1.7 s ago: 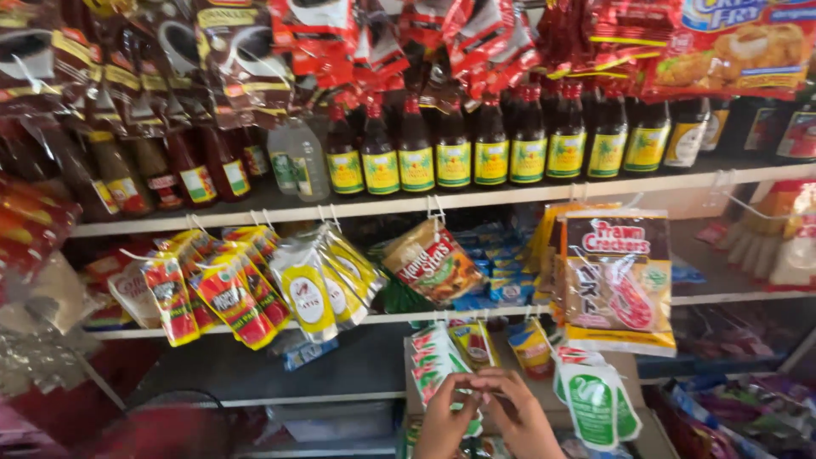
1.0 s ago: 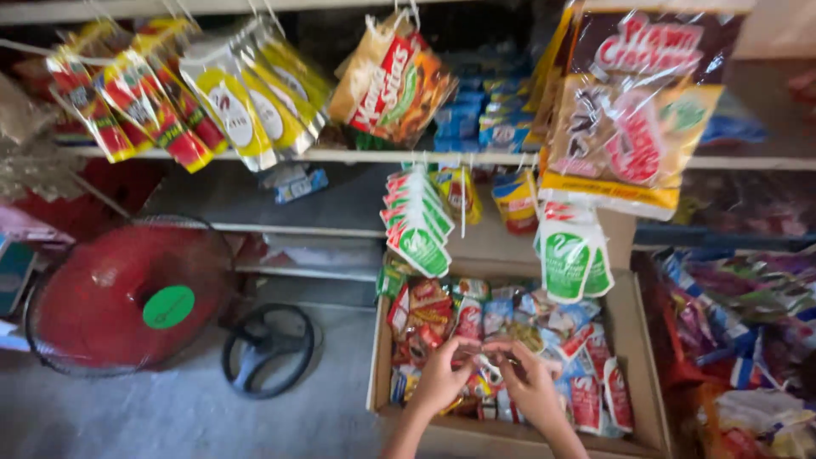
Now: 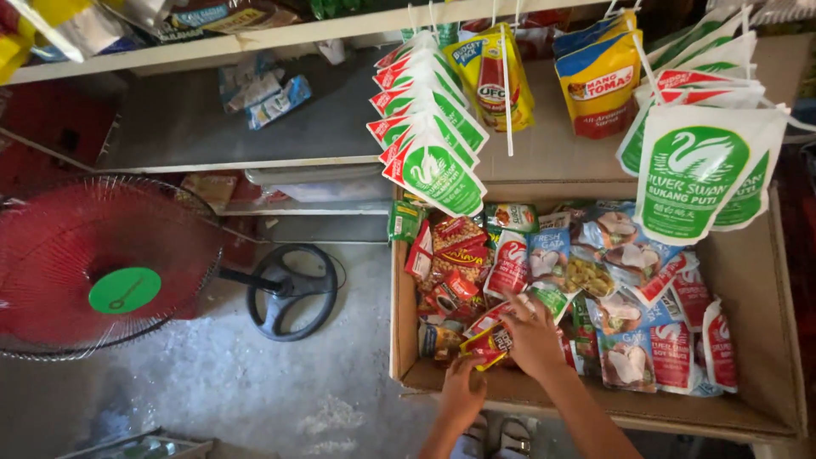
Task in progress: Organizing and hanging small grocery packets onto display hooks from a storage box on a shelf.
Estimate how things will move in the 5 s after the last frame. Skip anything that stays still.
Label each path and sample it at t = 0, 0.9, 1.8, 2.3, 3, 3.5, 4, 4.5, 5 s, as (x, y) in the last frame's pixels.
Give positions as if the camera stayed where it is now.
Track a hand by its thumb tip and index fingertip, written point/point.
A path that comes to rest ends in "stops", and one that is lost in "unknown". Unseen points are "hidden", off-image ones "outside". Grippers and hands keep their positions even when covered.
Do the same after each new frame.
red and white Silver Swan soy sauce pouch: (495, 319) (517, 398) hidden hidden (553, 382) (518, 406) (512, 407) (526, 411) (656, 400)
left hand: (483, 380)/(481, 358) (521, 401)/(519, 367) unknown
right hand: (519, 341)/(502, 311) (537, 407)/(531, 392) unknown

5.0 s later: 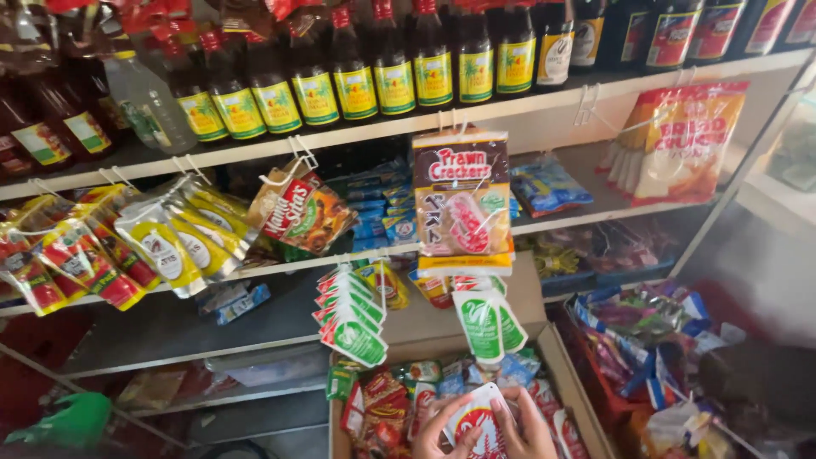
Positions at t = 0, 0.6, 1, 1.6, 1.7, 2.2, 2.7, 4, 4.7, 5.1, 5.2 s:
red and white Silver Swan soy sauce pouch: (479, 426) (590, 338) (643, 217) (629, 181) (629, 179) (622, 191) (599, 178) (560, 271) (545, 297) (540, 330) (531, 338)
white wire display hook: (587, 106) (587, 106) (587, 106) (587, 106) (587, 106) (587, 106) (592, 107) (551, 207) (536, 232) (534, 258) (528, 267)
left hand: (479, 428)/(468, 398) (599, 318)/(596, 285) (662, 182)/(656, 149) (652, 148)/(650, 112) (648, 148)/(645, 114) (631, 160)/(625, 131) (603, 163)/(613, 118) (572, 237)/(577, 224) (551, 270)/(558, 257) (548, 300)/(554, 286) (538, 310)/(544, 297)
right hand: (495, 403)/(493, 398) (619, 286)/(608, 296) (678, 151)/(686, 136) (668, 118)/(668, 105) (667, 119)/(668, 104) (657, 127)/(646, 115) (653, 131)/(638, 131) (602, 229)/(596, 231) (580, 262)/(574, 261) (569, 299)/(569, 295) (556, 313)/(556, 306)

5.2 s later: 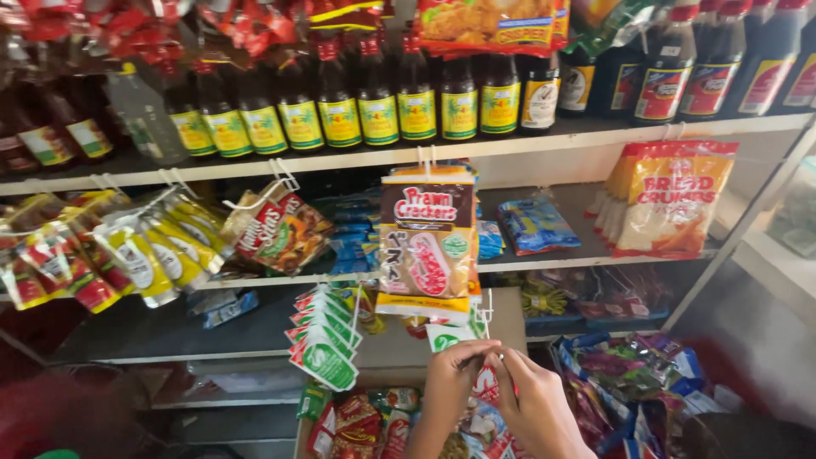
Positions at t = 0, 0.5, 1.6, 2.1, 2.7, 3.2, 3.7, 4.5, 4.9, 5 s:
red and white Silver Swan soy sauce pouch: (486, 384) (376, 416) (356, 268) (351, 248) stops
white wire display hook: (486, 311) (362, 335) (348, 184) (355, 181) stops
bunch of Prawn Crackers packets on a hook: (427, 245) (427, 245) (427, 245) (427, 245) (432, 243) (432, 245) (485, 263) (601, 242) (604, 232) (604, 228)
left hand: (485, 358)/(492, 346) (353, 390)/(364, 374) (329, 226)/(335, 204) (363, 288)/(329, 244) (425, 275)/(414, 243) (422, 271)/(413, 250) (476, 285)/(456, 253) (601, 264)/(565, 236) (601, 252)/(568, 225) (595, 248)/(564, 219)
right hand: (493, 366)/(495, 359) (366, 397)/(367, 392) (326, 214)/(332, 218) (381, 243)/(388, 219) (427, 168)/(420, 178) (428, 156)/(423, 172) (510, 169)/(495, 181) (630, 146)/(616, 156) (641, 127)/(627, 143) (644, 119)/(629, 138)

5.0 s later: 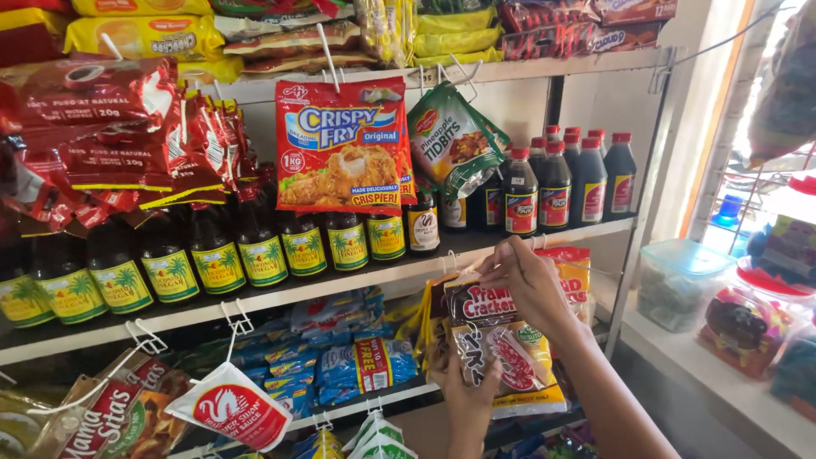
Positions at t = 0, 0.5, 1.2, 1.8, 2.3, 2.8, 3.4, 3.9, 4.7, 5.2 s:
bunch of Prawn Crackers packets on a hook: (500, 344) (482, 351) (451, 359) stops
left hand: (497, 365)/(464, 337) (476, 371)/(448, 341) (431, 451)/(394, 416) outside outside outside outside outside outside outside
right hand: (505, 247)/(498, 263) (486, 249)/(482, 265) (439, 433)/(440, 410) outside outside outside outside outside outside outside

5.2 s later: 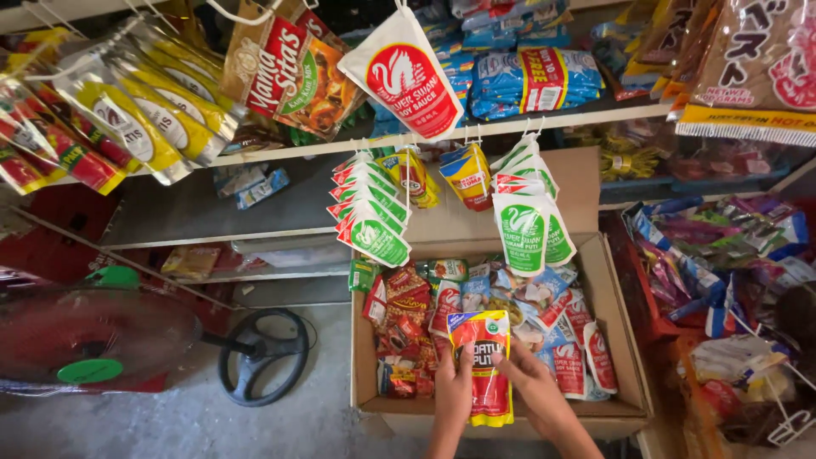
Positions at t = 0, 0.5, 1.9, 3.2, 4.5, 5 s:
red and yellow Datu Puti pouch: (482, 366) (469, 325) (388, 121) (395, 138) (394, 137) (402, 144)
left hand: (468, 346)/(468, 338) (462, 319)/(448, 299) (370, 110)/(322, 42) (374, 118)/(333, 60) (369, 118)/(331, 60) (374, 123)/(337, 67)
right hand: (496, 357)/(492, 337) (475, 333)/(500, 286) (393, 127)/(397, 52) (416, 87)/(433, 30) (400, 25)/(392, 6) (407, 36)/(403, 30)

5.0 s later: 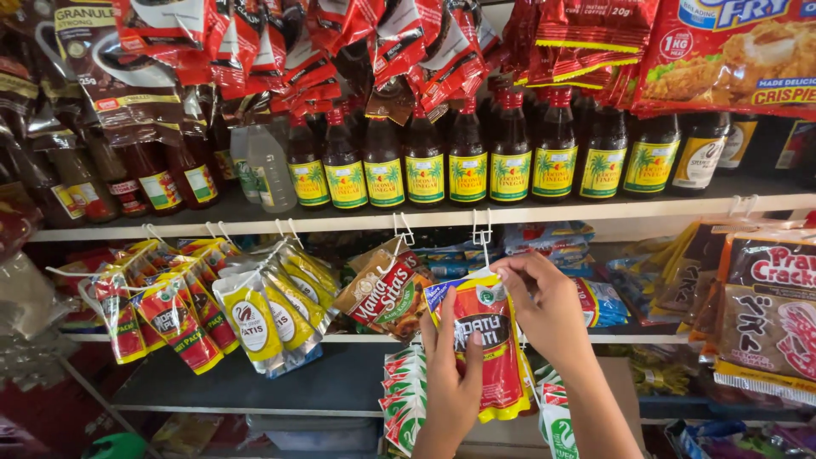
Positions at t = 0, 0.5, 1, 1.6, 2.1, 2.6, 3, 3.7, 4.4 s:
red and yellow Datu Puti pouch: (479, 344) (471, 323) (475, 295) (467, 290) (467, 290) (467, 290) (467, 290) hidden hidden
left hand: (475, 334)/(449, 290) (470, 316)/(446, 279) (471, 288)/(447, 256) (500, 399)/(485, 370) outside outside outside outside outside
right hand: (502, 273)/(498, 268) (498, 282)/(492, 264) (501, 279)/(499, 247) (526, 404)/(514, 373) outside outside outside outside outside

